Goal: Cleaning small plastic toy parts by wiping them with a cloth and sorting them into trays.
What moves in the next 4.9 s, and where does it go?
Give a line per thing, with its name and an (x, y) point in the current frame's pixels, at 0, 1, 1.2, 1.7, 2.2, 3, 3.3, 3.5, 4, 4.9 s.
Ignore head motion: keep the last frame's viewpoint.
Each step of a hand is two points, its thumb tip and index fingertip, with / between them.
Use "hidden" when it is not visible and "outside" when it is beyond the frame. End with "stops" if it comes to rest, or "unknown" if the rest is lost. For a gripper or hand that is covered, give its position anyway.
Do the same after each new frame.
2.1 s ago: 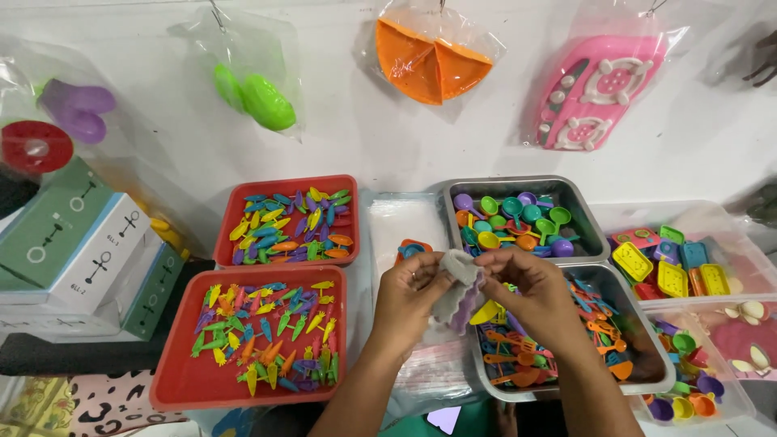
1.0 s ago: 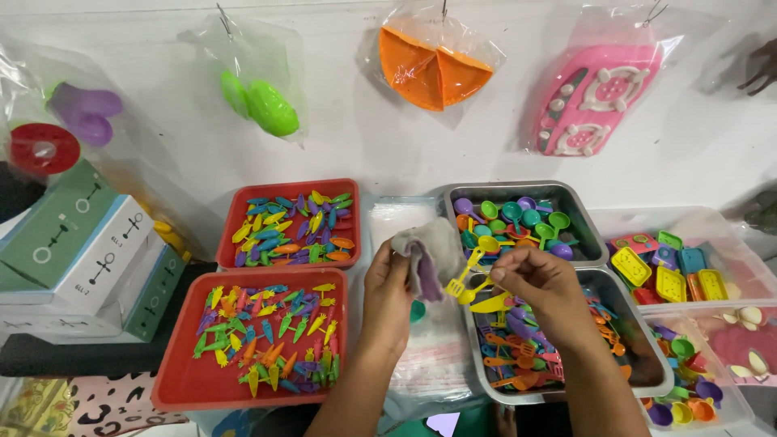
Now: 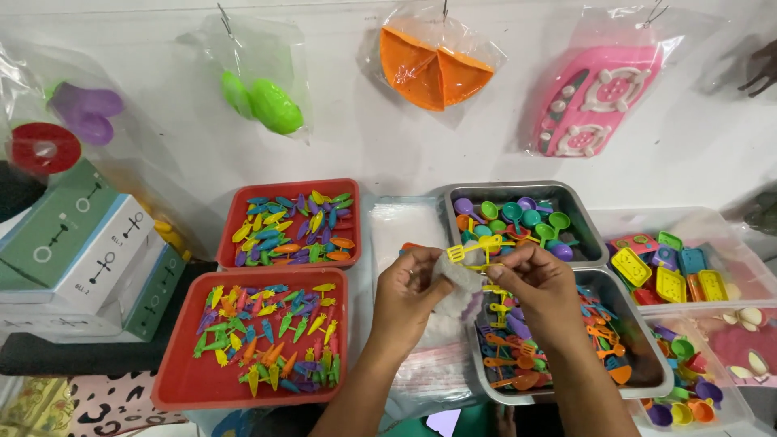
grey cloth with purple edge: (456, 289) (450, 292) (450, 290) (427, 265) (449, 288) (440, 277) (450, 281) (433, 276) (455, 292) (452, 283)
yellow toy utensil set: (487, 268) (479, 266) (476, 265) (487, 262) (485, 259) (478, 250) (484, 254) (465, 246) (510, 285) (490, 277)
left hand: (458, 283)/(448, 258) (463, 283)/(442, 264) (467, 284)/(441, 265) (400, 249)/(424, 243) (449, 277)/(448, 258) (439, 264)/(443, 256) (448, 271)/(453, 259) (434, 269)/(438, 252) (466, 297)/(466, 289) (460, 280)/(460, 271)
right hand: (491, 273)/(500, 269) (479, 280)/(484, 268) (476, 285)/(480, 262) (500, 277)/(497, 271) (470, 289)/(469, 279) (467, 297)/(456, 295) (467, 295)/(458, 295) (482, 287)/(477, 276) (494, 281)/(487, 268) (487, 277)/(479, 276)

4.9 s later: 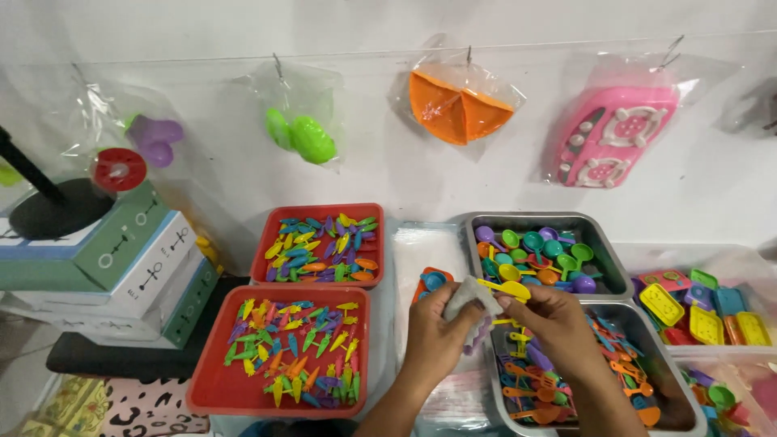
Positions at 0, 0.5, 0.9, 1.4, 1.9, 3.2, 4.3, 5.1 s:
grey cloth with purple edge: (471, 308) (392, 267) (430, 285) (499, 312) (504, 305) (494, 314) (482, 298) (483, 294)
yellow toy utensil set: (507, 303) (475, 312) (443, 341) stops
small blue toy piece: hidden hidden hidden hidden hidden hidden (342, 247) (464, 300)
left hand: (479, 306)/(479, 297) (348, 256)/(385, 240) (401, 279)/(421, 273) (473, 315)/(466, 283) (311, 271)/(319, 257) outside (344, 259)/(341, 241) (463, 323)/(470, 289)
right hand: (506, 304)/(498, 303) (486, 312)/(487, 319) (471, 307)/(468, 275) (516, 297)/(510, 289) (523, 284)/(515, 287) (507, 295)/(500, 293) (496, 284)/(488, 281) (490, 306)/(483, 287)

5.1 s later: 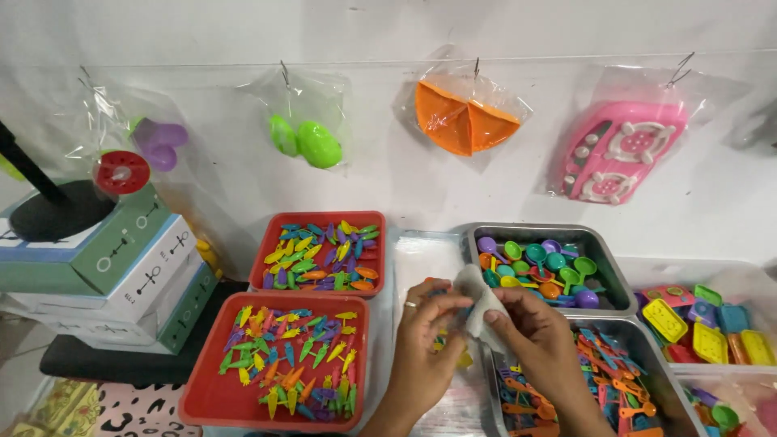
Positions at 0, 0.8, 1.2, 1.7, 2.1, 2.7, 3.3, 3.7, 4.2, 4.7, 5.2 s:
grey cloth with purple edge: (482, 310) (489, 345) (487, 350) (492, 342) (496, 301) (476, 310) (490, 324) (492, 326) (480, 334) stops
small blue toy piece: (463, 316) hidden hidden (458, 326) (446, 296) (485, 303) (473, 312) (456, 316) stops
left hand: (461, 339)/(469, 305) (467, 346)/(481, 323) (468, 344)/(481, 317) (465, 341)/(469, 325) (447, 312)/(442, 297) (468, 328)/(467, 313) (470, 339)/(474, 316) (462, 332)/(461, 298) (468, 346)/(472, 312) (458, 347)/(468, 307) (454, 348)/(465, 306)
right hand: (489, 322)/(483, 303) (485, 326)/(477, 339) (482, 328)/(478, 347) (490, 319)/(479, 334) (522, 302)/(503, 297) (488, 327)/(489, 305) (482, 336)/(486, 311) (482, 330)/(492, 312) (482, 328)/(479, 322) (477, 339)/(478, 324) (478, 341)/(480, 328)

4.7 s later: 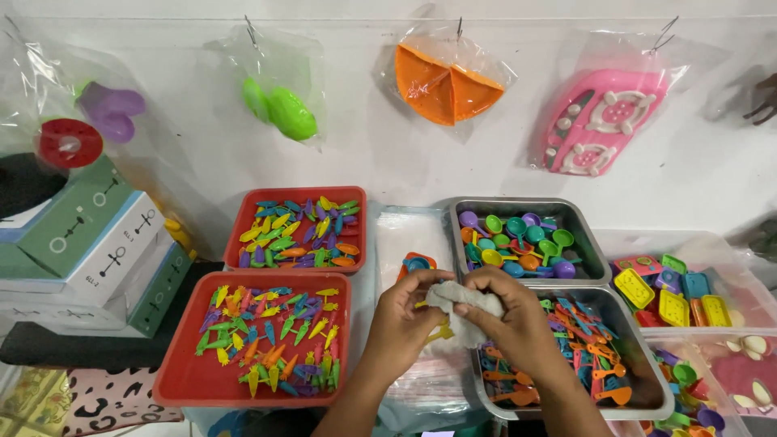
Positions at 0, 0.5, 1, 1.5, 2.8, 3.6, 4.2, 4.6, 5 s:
grey cloth with purple edge: (464, 307) (463, 311) (467, 300) (509, 264) (463, 287) (468, 288) (448, 274) (460, 293) (465, 301)
small blue toy piece: (439, 286) (439, 284) (433, 285) (428, 285) (411, 319) stops
small yellow toy piece: hidden hidden hidden hidden hidden (299, 324) (371, 298) (437, 280) hidden
left hand: (441, 320)/(451, 280) (437, 321)/(448, 279) (450, 313)/(453, 291) (425, 290)/(425, 267) (285, 344)/(271, 329) (292, 341)/(291, 323) (371, 306)/(371, 296) (454, 288)/(451, 272) (444, 312)/(458, 291)
right hand: (460, 311)/(461, 296) (461, 314)/(463, 301) (469, 297)/(458, 300) (544, 248)/(508, 241) (496, 265)/(482, 259) (500, 268)/(483, 264) (477, 277)/(458, 275) (476, 294)/(462, 277) (469, 289)/(457, 295)

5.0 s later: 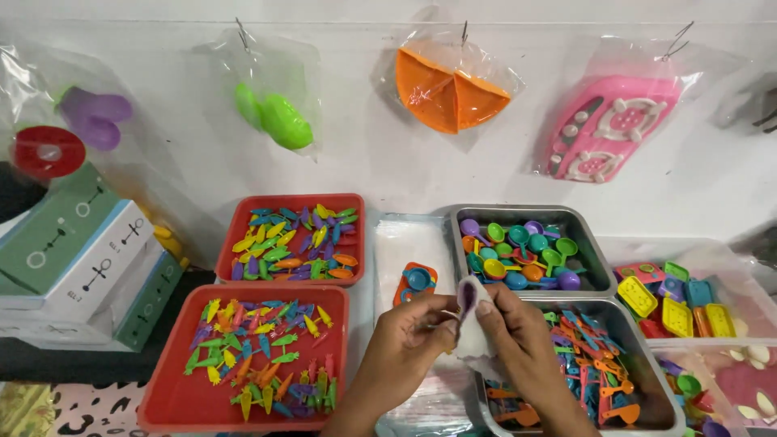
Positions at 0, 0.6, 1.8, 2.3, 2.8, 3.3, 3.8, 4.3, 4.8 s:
grey cloth with purple edge: (474, 322) (471, 330) (464, 322) (477, 315) (484, 298) (452, 306) (463, 309) (463, 321) (461, 319)
small yellow toy piece: hidden hidden (449, 303) (465, 314) (438, 293) (444, 297) (450, 287) (443, 296) (440, 298)
left hand: (453, 334)/(466, 312) (448, 325)/(448, 303) (446, 321)/(444, 304) (453, 334)/(457, 320) (431, 309)/(429, 276) (446, 313)/(446, 295) (425, 297)/(442, 288) (444, 315)/(451, 298) (444, 314)/(446, 297)
right hand: (478, 309)/(465, 315) (470, 317)/(474, 298) (492, 298)/(466, 286) (496, 301)/(469, 307) (521, 282)/(496, 276) (466, 311)/(457, 289) (474, 300)/(462, 286) (462, 315)/(462, 298) (473, 304)/(463, 293)

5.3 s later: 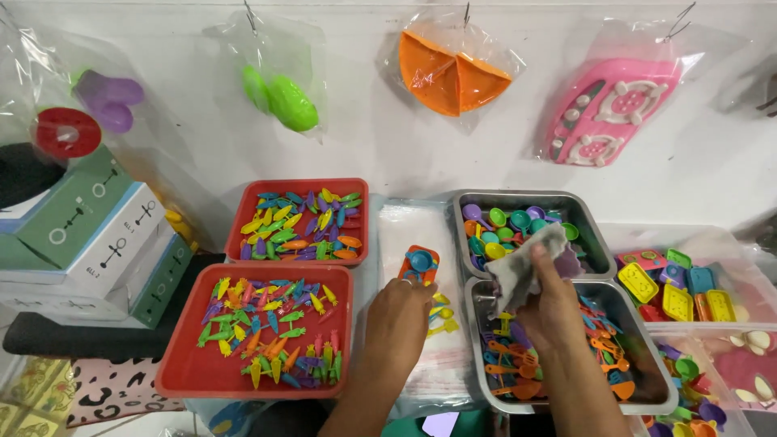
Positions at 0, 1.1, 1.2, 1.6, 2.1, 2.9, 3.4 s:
grey cloth with purple edge: (528, 265) (467, 294) (460, 295) (444, 295) (421, 296) (454, 335) (448, 336)
left hand: (426, 303)/(433, 287) (431, 286)/(431, 273) (425, 280)/(425, 278) (414, 269)/(395, 298) (404, 266)/(404, 257) (445, 290)/(441, 284) (455, 305)/(451, 279)
right hand: (547, 251)/(526, 242) (502, 294)/(495, 278) (500, 285)/(491, 284) (492, 275)/(482, 299) (423, 376)/(441, 267) (454, 311)/(468, 327) (463, 324)/(462, 307)

